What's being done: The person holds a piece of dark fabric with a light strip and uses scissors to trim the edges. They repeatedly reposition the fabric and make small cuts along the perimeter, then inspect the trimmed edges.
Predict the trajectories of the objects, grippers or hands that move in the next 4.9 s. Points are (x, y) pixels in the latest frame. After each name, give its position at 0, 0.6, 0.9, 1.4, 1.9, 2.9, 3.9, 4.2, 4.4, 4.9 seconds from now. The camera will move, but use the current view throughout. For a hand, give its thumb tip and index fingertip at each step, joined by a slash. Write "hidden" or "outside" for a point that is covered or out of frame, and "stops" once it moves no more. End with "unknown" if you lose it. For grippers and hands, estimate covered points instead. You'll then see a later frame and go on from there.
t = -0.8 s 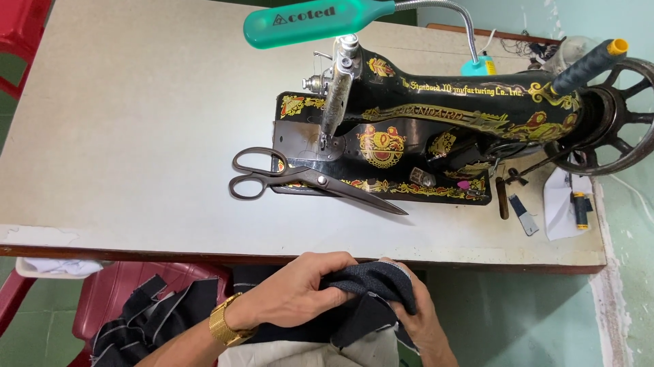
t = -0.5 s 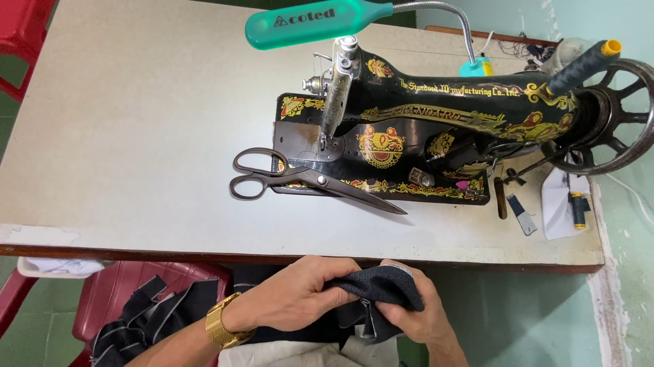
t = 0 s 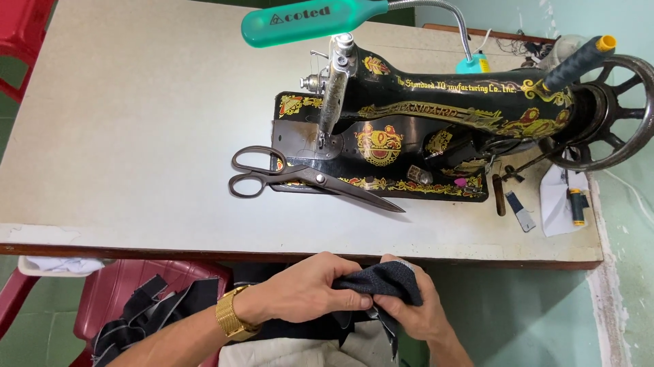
dark denim piece with a light strip: (380, 290) (375, 287) (380, 282) (380, 292) (347, 275) (386, 311) (366, 309) (368, 315) (368, 314) (375, 301)
left hand: (371, 301)/(356, 305) (348, 301)/(338, 296) (365, 288)/(355, 287) (363, 291)/(375, 280) (339, 283)/(350, 267) (376, 346)/(382, 272) (350, 310)/(360, 310) (357, 326)/(343, 328) (354, 321)/(345, 323) (363, 289)/(361, 286)
right hand: (379, 295)/(378, 272) (365, 297)/(381, 294) (372, 288)/(378, 271) (379, 305)/(390, 290) (362, 316)/(436, 265) (406, 291)/(401, 278) (374, 301)/(375, 300) (374, 315)/(378, 307) (369, 318)/(373, 306) (382, 286)/(378, 288)

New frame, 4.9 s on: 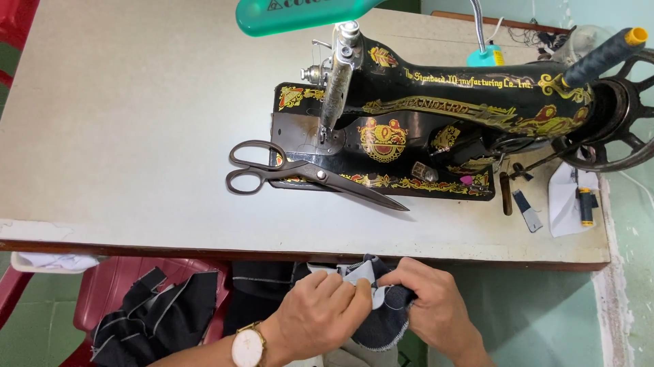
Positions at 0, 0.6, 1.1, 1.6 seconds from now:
dark denim piece with a light strip: (376, 303) (412, 293) (408, 301) (410, 299)
left hand: (364, 291)/(362, 288) (386, 327)/(390, 318) (376, 299)/(378, 275) (366, 283)/(358, 288)
right hand: (384, 287)/(379, 289) (474, 279)/(466, 293) (449, 292)/(446, 299) (450, 286)/(436, 284)

